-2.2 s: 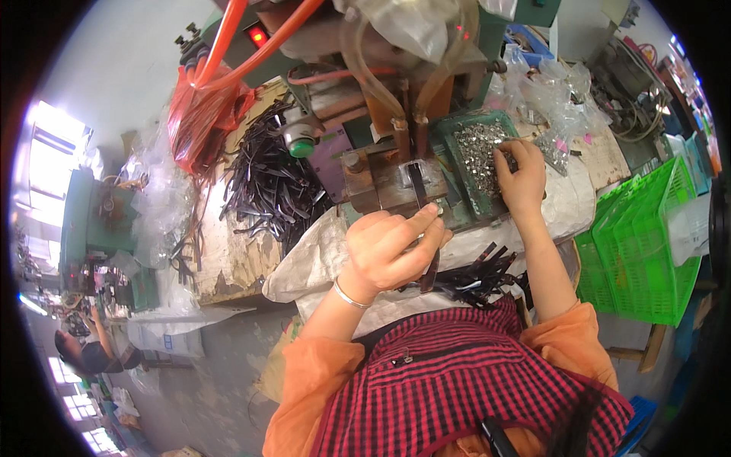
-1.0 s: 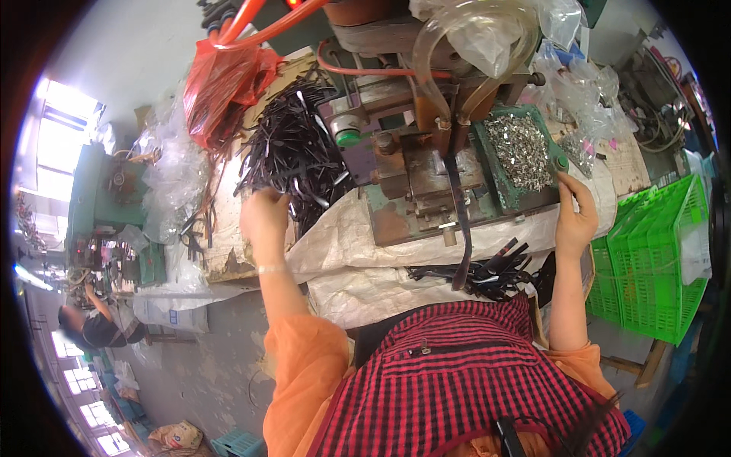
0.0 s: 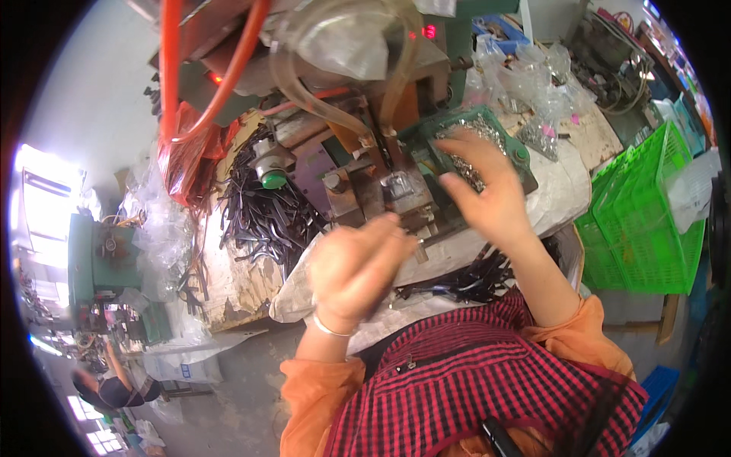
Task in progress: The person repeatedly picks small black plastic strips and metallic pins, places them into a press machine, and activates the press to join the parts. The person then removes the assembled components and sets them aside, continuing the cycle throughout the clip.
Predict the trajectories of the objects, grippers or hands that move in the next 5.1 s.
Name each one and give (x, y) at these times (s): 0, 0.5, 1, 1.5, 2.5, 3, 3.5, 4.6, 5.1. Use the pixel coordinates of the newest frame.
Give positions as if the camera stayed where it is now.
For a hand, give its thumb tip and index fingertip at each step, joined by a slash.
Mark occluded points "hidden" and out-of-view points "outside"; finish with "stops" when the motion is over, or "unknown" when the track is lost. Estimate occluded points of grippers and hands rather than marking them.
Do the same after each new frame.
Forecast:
black plastic strip: (395, 260) (431, 230) (434, 233) (434, 233) hidden hidden hidden hidden hidden
black plastic strip: hidden hidden hidden (266, 239) (293, 241) (414, 237) (426, 238) (426, 238) hidden
black plastic strip: hidden hidden hidden hidden hidden hidden hidden (239, 239) (252, 211)
small black handheld piece: hidden hidden hidden hidden (340, 222) (335, 266) (332, 292) hidden (301, 192)
left hand: (405, 239)/(398, 234) (429, 227)/(425, 225) (286, 172)/(275, 165) (291, 219)/(286, 221) (323, 221)/(318, 213) (432, 251)/(431, 243) (320, 290)/(313, 280) (253, 237)/(248, 230) (281, 185)/(269, 176)
right hand: (451, 180)/(444, 143) (495, 141)/(494, 136) (489, 146)/(485, 137) (527, 176)/(527, 167) (405, 194)/(397, 137) (483, 156)/(486, 149) (486, 145)/(486, 140) (503, 154)/(499, 144) (397, 170)/(404, 136)

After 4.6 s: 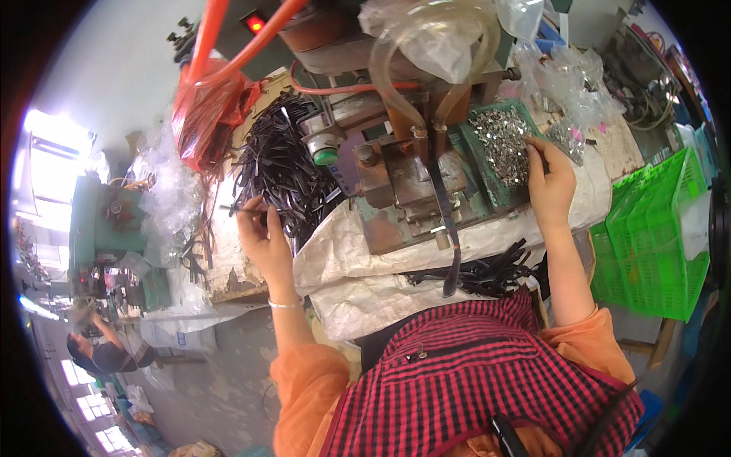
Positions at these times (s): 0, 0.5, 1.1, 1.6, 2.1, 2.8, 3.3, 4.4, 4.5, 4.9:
black plastic strip: (251, 209) (276, 177) (439, 220) (443, 209) (452, 222) (452, 222) (448, 224) hidden hidden hidden
black plastic strip: hidden hidden hidden hidden hidden (251, 192) (273, 226) (450, 222) stops
small black handheld piece: hidden (333, 161) hidden hidden hidden hidden (321, 214) hidden hidden hidden
left hand: (267, 208)/(262, 200) (311, 151)/(298, 140) (444, 222)/(447, 212) (446, 212)/(453, 210) (270, 217)/(268, 209) (263, 175)/(253, 162) (303, 199)/(292, 192) (322, 280)/(322, 268) (221, 279)/(213, 276) (279, 191)/(286, 187)
right hand: (533, 150)/(530, 140) (432, 151)/(442, 117) (509, 157)/(512, 138) (488, 150)/(486, 139) (527, 130)/(526, 121) (512, 164)/(511, 143) (438, 152)/(445, 117) (530, 145)/(531, 140) (525, 142)/(527, 137) (521, 148)/(521, 140)

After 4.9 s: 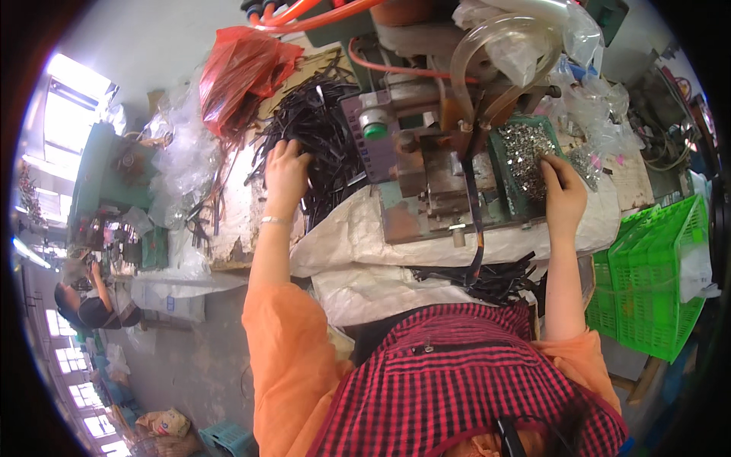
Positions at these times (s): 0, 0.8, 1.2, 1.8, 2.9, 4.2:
black plastic strip: (476, 219) (476, 219) (506, 231) hidden hidden hidden
black plastic strip: hidden (302, 171) (467, 226) (474, 220) (467, 216) hidden
black plastic strip: hidden hidden hidden hidden (309, 175) (474, 214)
left hand: (301, 167)/(309, 163) (313, 168)/(313, 163) (474, 246)/(482, 234) (448, 259)/(463, 249) (316, 161)/(323, 167) (471, 250)/(477, 232)
right hand: (545, 165)/(545, 157) (477, 153)/(490, 126) (495, 171)/(493, 139) (543, 161)/(545, 155) (498, 155)/(500, 137) (538, 164)/(542, 158)

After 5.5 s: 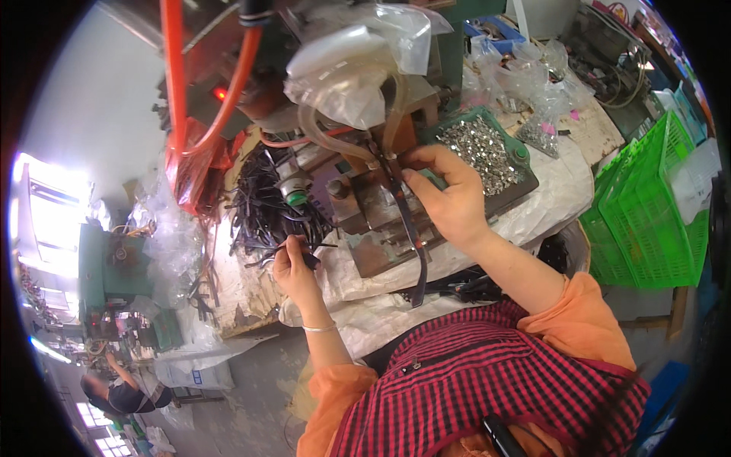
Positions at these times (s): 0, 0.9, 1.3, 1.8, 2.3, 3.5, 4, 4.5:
black plastic strip: (291, 246) (415, 234) (416, 237) (416, 237) (416, 237) hidden hidden hidden
black plastic strip: hidden hidden hidden hidden (270, 218) (420, 229) (435, 234) (435, 234)
left hand: (290, 233)/(300, 233) (434, 239)/(428, 234) (335, 288)/(331, 286) (289, 222)/(296, 214) (282, 213)/(282, 211) (431, 242)/(429, 234) (256, 253)/(254, 249) (292, 232)/(294, 219)
right hand: (405, 175)/(406, 162) (483, 164)/(486, 155) (522, 145)/(517, 143) (501, 156)/(501, 146) (436, 152)/(432, 143) (461, 162)/(459, 153) (490, 137)/(487, 127) (515, 175)/(515, 165)

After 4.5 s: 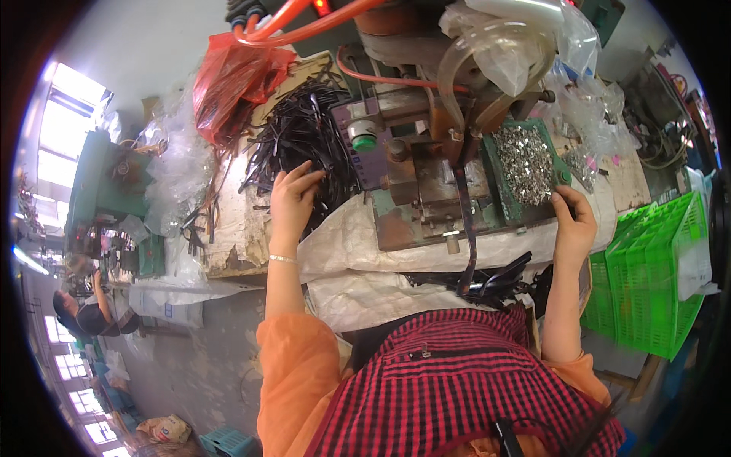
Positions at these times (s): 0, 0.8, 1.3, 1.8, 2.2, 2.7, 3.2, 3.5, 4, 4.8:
black plastic strip: hidden (342, 203) (468, 220) (467, 227) (467, 227) (467, 227) (467, 227) (467, 227) hidden hidden
black plastic strip: hidden hidden hidden hidden hidden hidden (297, 216) (461, 225) (465, 222) (470, 222)
small black handheld piece: hidden hidden hidden (315, 242) hidden hidden hidden (449, 270) (450, 259) hidden
left hand: (313, 186)/(320, 172) (358, 194)/(357, 183) (473, 224)/(475, 219) (308, 233)/(304, 225) (307, 173)/(302, 172) (303, 184)/(296, 180) (290, 206)/(301, 212) (457, 203)/(475, 233) (462, 192)/(476, 218) (305, 143)/(291, 152)
right hand: (554, 196)/(556, 187) (461, 166)/(475, 121) (524, 171)/(526, 162) (530, 164)/(533, 157) (525, 157)/(529, 150) (505, 166)/(502, 154) (460, 159)/(472, 126) (521, 174)/(527, 152) (508, 167)/(511, 158) (531, 153)/(531, 147)

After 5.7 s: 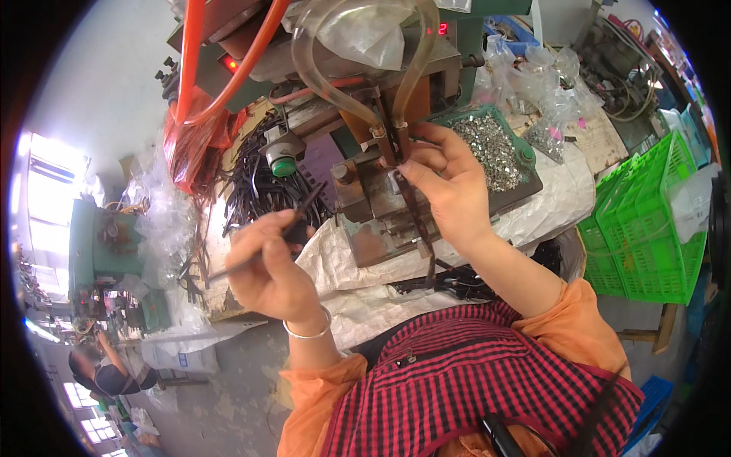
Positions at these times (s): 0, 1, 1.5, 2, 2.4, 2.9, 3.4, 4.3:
black plastic strip: (272, 240) (420, 231) (420, 231) (420, 231) (420, 231) hidden hidden hidden
black plastic strip: hidden hidden hidden (282, 217) (274, 235) (421, 229) (426, 233) (426, 233)
left hand: (272, 227)/(268, 224) (330, 284)/(327, 283) (269, 211)/(265, 212) (286, 215)/(286, 204) (282, 226)/(281, 220) (432, 231)/(432, 229) (376, 274)/(379, 270) (260, 234)/(252, 229)
right hand: (406, 168)/(409, 132) (521, 143)/(514, 136) (492, 147)/(491, 141) (431, 161)/(432, 147) (405, 168)/(412, 138) (484, 160)/(486, 144) (500, 141)/(503, 137) (509, 169)/(506, 159)

